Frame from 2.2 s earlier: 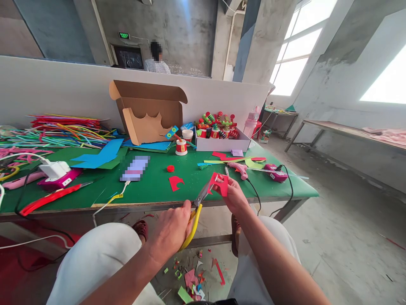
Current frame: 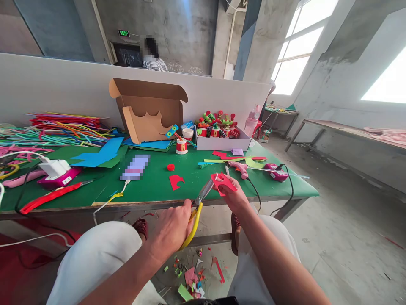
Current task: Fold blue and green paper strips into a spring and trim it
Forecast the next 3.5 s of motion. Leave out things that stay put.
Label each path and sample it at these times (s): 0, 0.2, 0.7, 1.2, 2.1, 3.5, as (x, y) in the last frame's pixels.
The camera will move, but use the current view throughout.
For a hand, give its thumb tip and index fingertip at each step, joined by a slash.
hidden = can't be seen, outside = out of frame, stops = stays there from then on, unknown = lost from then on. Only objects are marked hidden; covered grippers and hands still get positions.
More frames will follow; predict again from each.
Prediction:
scissors with yellow and red handles: (197, 205) (197, 204) (197, 204) (197, 205) (197, 206) (186, 192)
red paper piece: (223, 183) (223, 182) (224, 182) (224, 182) (228, 184) (214, 177)
left hand: (188, 216)/(189, 214) (188, 216)/(188, 214) (187, 217)/(188, 214) (188, 217)/(189, 215) (188, 218)/(189, 215) (192, 196)/(198, 203)

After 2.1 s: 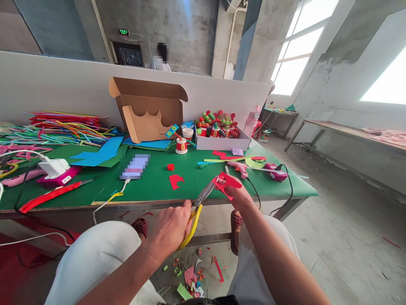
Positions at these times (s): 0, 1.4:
scissors with yellow and red handles: (197, 206) (186, 192)
red paper piece: (228, 184) (214, 177)
left hand: (188, 217)/(189, 214) (192, 195)/(198, 202)

